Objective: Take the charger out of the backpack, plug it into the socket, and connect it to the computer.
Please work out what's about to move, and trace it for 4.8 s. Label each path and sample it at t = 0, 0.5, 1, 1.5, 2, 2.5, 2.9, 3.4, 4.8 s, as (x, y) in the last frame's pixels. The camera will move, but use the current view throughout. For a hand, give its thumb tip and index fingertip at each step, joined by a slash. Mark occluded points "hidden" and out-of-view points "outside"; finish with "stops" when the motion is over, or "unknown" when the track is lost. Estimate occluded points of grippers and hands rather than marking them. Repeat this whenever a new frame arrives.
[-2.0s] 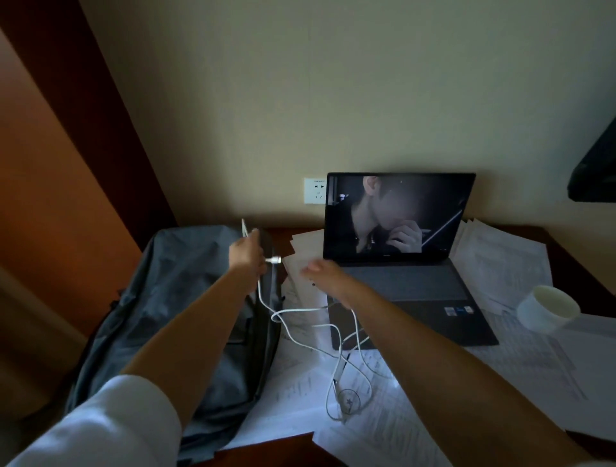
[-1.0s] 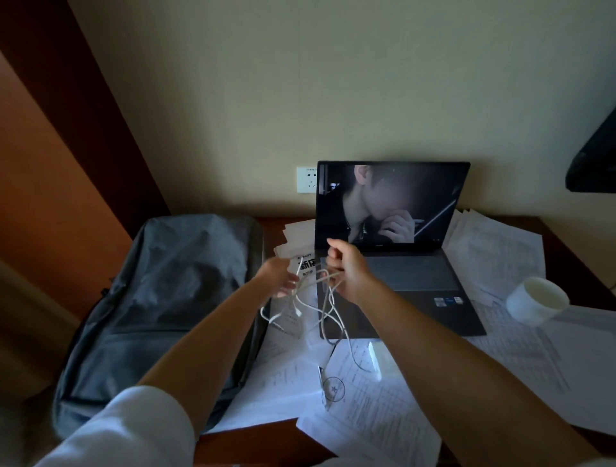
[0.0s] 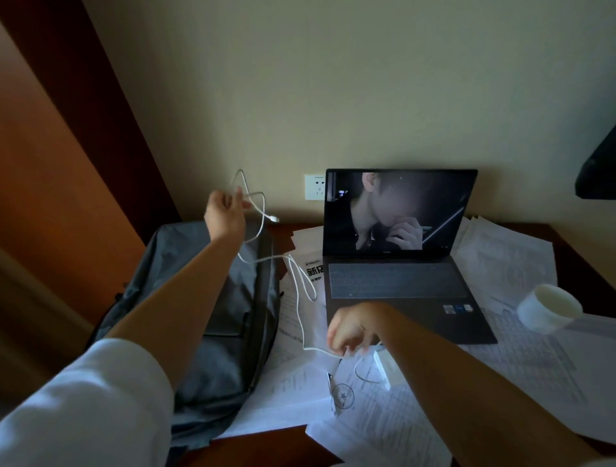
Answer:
white charging cable: (279, 258) (265, 272) (282, 293) (296, 301) (276, 307) (279, 315) (283, 319) (283, 321) (290, 319)
left hand: (235, 191)/(233, 206) (243, 208)/(237, 224) (264, 213)/(255, 226) (267, 223)/(269, 237) (254, 279)/(251, 241) (290, 278)/(304, 258) (289, 267)/(294, 266) (303, 261)/(311, 255) (303, 265)/(311, 262)
right hand: (334, 349)/(334, 350) (300, 246)/(299, 241) (295, 242)/(299, 252) (308, 270)/(306, 279) (322, 266)/(314, 272) (306, 270)/(300, 268) (312, 262)/(312, 267) (324, 263)/(319, 266) (333, 271)/(335, 261)

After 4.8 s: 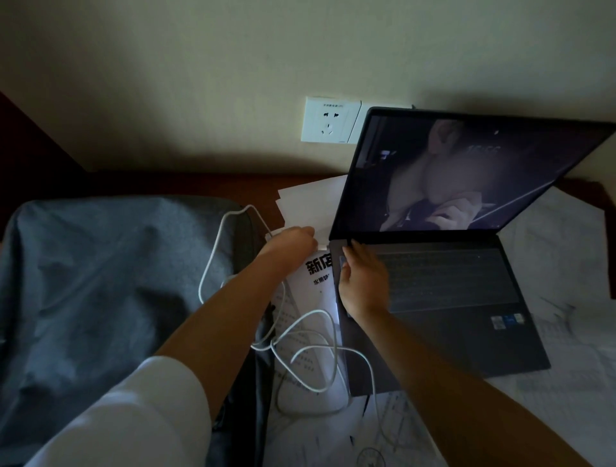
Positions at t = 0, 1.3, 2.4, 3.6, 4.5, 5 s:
white charging cable: (284, 337) (283, 344) (283, 335) (294, 355) (339, 447) (249, 395)
white charger adapter: hidden hidden hidden (439, 442) (366, 385) (188, 287)
left hand: (299, 253)/(309, 244) (304, 256)/(316, 247) (304, 272)/(316, 253) (336, 383)/(337, 359) (314, 319)/(317, 324) (174, 259)/(207, 244)
right hand: (345, 265)/(346, 246) (347, 271)/(342, 252) (362, 298)/(362, 259) (418, 427)/(438, 383) (334, 386)/(350, 307) (192, 283)/(219, 277)

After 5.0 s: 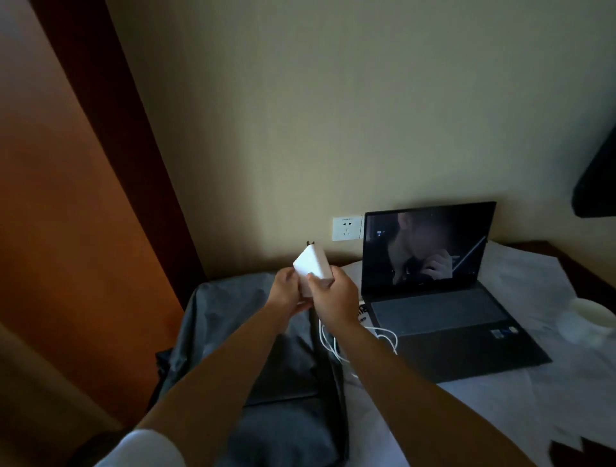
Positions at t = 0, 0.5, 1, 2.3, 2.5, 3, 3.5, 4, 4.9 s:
white charging cable: (335, 345) (327, 332) (321, 320) (337, 318) (336, 319) (336, 320) (338, 320) (345, 321) (345, 321)
white charger adapter: (313, 267) (315, 246) (306, 237) (351, 237) (352, 237) (353, 236) (353, 233) (348, 230) (350, 235)
left hand: (295, 276)/(304, 274) (310, 235)/(315, 251) (303, 224)/(307, 237) (352, 234)/(354, 245) (352, 233)/(354, 244) (353, 232)/(355, 243) (352, 227)/(353, 244) (333, 237)/(335, 246) (298, 289)/(298, 293)
right hand: (310, 273)/(317, 276) (307, 244)/(313, 259) (301, 232)/(299, 237) (353, 236)/(360, 241) (347, 239)/(353, 243) (351, 240)/(355, 244) (348, 235)/(357, 243) (347, 239)/(356, 236) (354, 299)/(354, 299)

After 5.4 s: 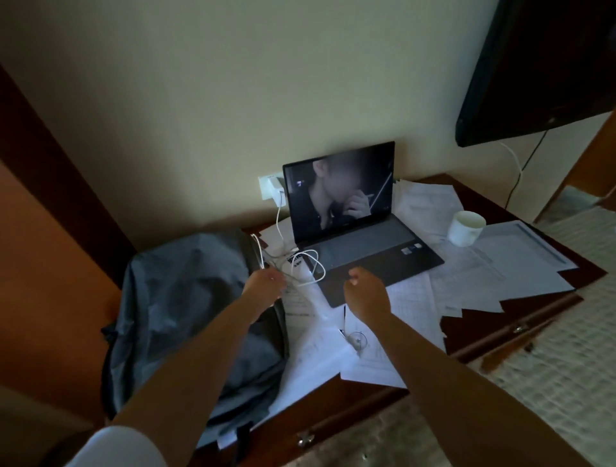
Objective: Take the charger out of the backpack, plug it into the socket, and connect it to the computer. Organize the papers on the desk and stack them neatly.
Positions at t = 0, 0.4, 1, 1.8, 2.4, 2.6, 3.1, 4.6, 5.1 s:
stack of stamped forms: (395, 332) (395, 332) (395, 332) (395, 332) (392, 316) (391, 313) (395, 309) (399, 308) (409, 307)
left hand: (281, 281)/(286, 281) (317, 289)/(319, 286) (394, 297)/(393, 291) (419, 297)/(416, 290) (414, 326)/(410, 320) (416, 324)/(413, 319) (425, 338)/(405, 324) (354, 309)/(360, 310) (357, 315)/(344, 313)
right hand: (351, 281)/(350, 270) (380, 285)/(378, 276) (446, 274)/(437, 270) (459, 276)/(449, 274) (435, 301)/(440, 302) (424, 302)/(422, 304) (422, 311)/(420, 322) (436, 291)/(436, 295) (453, 284)/(442, 274)

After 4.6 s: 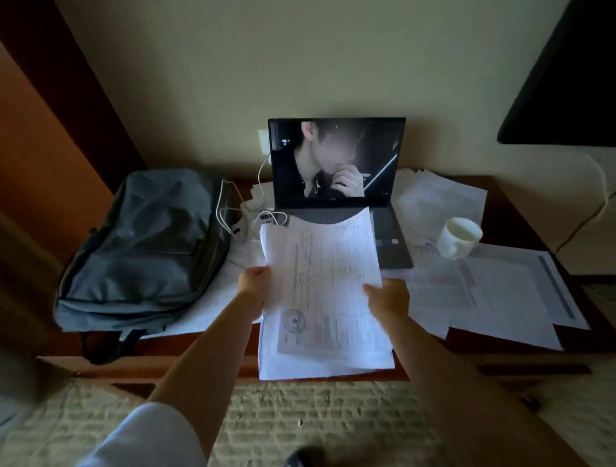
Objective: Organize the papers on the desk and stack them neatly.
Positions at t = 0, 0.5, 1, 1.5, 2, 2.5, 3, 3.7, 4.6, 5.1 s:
stack of stamped forms: (325, 291) (344, 296) (381, 239) (430, 244) (411, 245) (391, 239) (332, 307) (305, 319) (323, 321) (334, 212)
bundle of blank white papers: hidden (284, 310) (301, 262) (350, 279) (347, 253) (345, 288) hidden hidden hidden hidden
sheet with printed text: hidden hidden hidden hidden (496, 322) (496, 322) (496, 322) (392, 259) (401, 322) hidden
left hand: (268, 272)/(275, 275) (282, 282)/(276, 278) (305, 218)/(297, 212) (339, 300)/(352, 305) (311, 273)/(310, 271) (307, 263)/(298, 267) (279, 299)/(282, 298) (263, 312)/(270, 307) (277, 312)/(276, 317) (286, 224)/(277, 217)
right hand: (366, 286)/(368, 291) (394, 288)/(393, 275) (422, 272)/(412, 265) (461, 289)/(448, 285) (442, 295)/(447, 293) (421, 282)/(424, 283) (383, 292)/(377, 293) (375, 290)/(390, 269) (367, 306)/(360, 305) (376, 252)/(374, 242)

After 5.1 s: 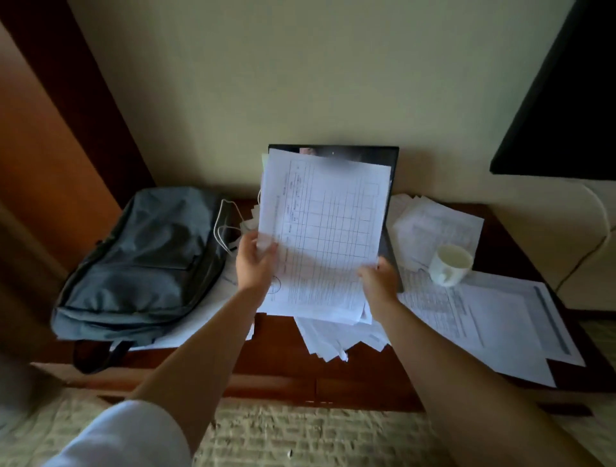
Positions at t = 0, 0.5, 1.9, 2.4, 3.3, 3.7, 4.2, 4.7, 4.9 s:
stack of stamped forms: (322, 234) (318, 262) (459, 338) (412, 302) (451, 276) (439, 282) (413, 312) (411, 328) (424, 337)
white mug: (450, 265) (450, 265) (450, 265) (451, 262) (504, 249) (508, 245) stops
sheet with dense printed table: (433, 306) (433, 306) (433, 306) (433, 306) (433, 306) (433, 306) (433, 306) (422, 297) (426, 293)
left hand: (274, 244)/(266, 236) (291, 272)/(281, 262) (431, 329)/(420, 331) (386, 296)/(377, 299) (427, 272)/(420, 275) (418, 277)/(409, 279) (389, 305)/(380, 308) (382, 322)/(372, 325) (392, 330)/(385, 334)
right hand: (362, 274)/(360, 265) (353, 283)/(361, 266) (523, 336)/(511, 335) (468, 275)/(465, 261) (509, 254)/(510, 251) (514, 260)/(525, 249) (453, 304)/(460, 296) (447, 302)/(455, 303) (458, 304)/(456, 310)

